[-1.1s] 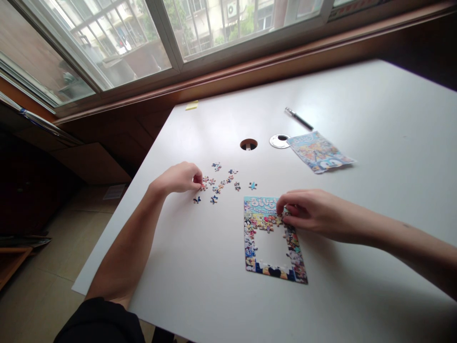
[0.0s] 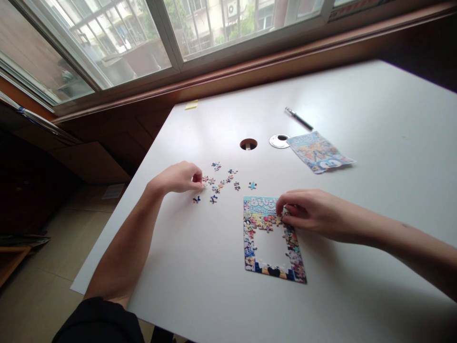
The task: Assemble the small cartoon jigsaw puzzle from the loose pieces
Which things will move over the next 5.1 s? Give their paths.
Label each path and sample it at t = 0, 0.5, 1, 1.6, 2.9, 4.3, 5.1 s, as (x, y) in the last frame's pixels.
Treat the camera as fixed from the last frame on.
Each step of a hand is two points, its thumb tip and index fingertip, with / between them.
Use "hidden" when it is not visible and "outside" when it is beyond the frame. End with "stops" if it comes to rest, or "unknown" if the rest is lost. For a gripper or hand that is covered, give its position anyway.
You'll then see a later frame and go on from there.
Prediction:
small pink and orange jigsaw piece: (203, 185) (204, 179) (204, 171) stops
left hand: (201, 187)/(197, 188) (199, 180)/(197, 182) (198, 172)/(198, 173) (204, 168)/(208, 168) (203, 165)/(208, 167) stops

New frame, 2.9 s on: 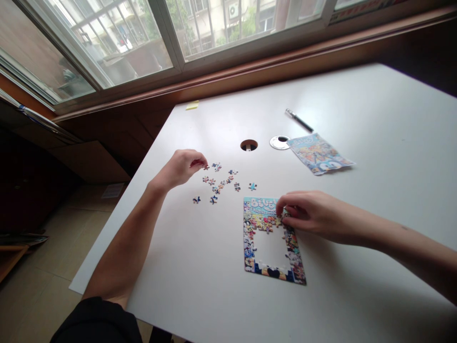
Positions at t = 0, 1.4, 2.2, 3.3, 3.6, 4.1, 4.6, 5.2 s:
left hand: (204, 165)/(208, 168) (205, 166)/(205, 170) (205, 166)/(205, 170) (204, 167)/(203, 171) (204, 166)/(204, 169) (208, 168)/(208, 171) (209, 172)/(210, 175) (197, 169)/(196, 171)

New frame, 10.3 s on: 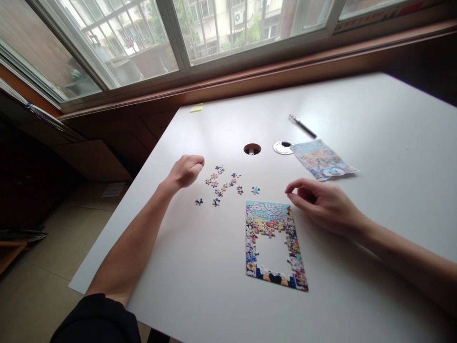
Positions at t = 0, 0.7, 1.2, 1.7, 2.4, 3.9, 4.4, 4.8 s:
left hand: (199, 168)/(197, 171) (199, 169)/(197, 172) (200, 169)/(198, 172) (201, 171)/(198, 172) (201, 169)/(198, 173) (208, 179)/(214, 180) (213, 185)/(218, 184) (214, 187)/(217, 184)

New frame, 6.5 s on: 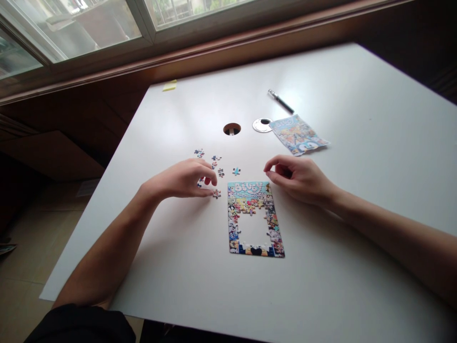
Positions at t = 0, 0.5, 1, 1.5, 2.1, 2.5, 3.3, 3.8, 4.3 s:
small reddish multicolored jigsaw piece: (216, 193) (218, 193) (215, 191) (215, 189) (223, 191) hidden hidden hidden (263, 214)
left hand: (213, 192)/(213, 190) (217, 197)/(215, 196) (214, 194)/(215, 194) (211, 192)/(217, 189) (223, 195)/(232, 192) (266, 215)/(272, 212) (262, 212)/(265, 214) (258, 210)/(258, 212) (259, 211)/(264, 211)

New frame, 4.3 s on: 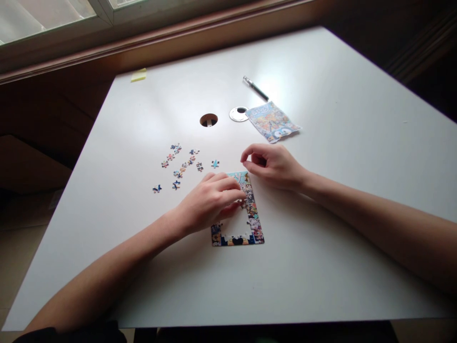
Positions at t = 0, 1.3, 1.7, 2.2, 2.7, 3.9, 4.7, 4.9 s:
small reddish multicolored jigsaw piece: (242, 204) (191, 175) (191, 175) (191, 175) (191, 175) (191, 175) (191, 175) hidden
left hand: (238, 202)/(243, 201) (182, 172)/(181, 179) (158, 157)/(158, 159) (162, 161)/(159, 161) (149, 158)/(147, 161) (150, 155)/(157, 157) (186, 172)/(188, 172) (214, 189)/(219, 188)

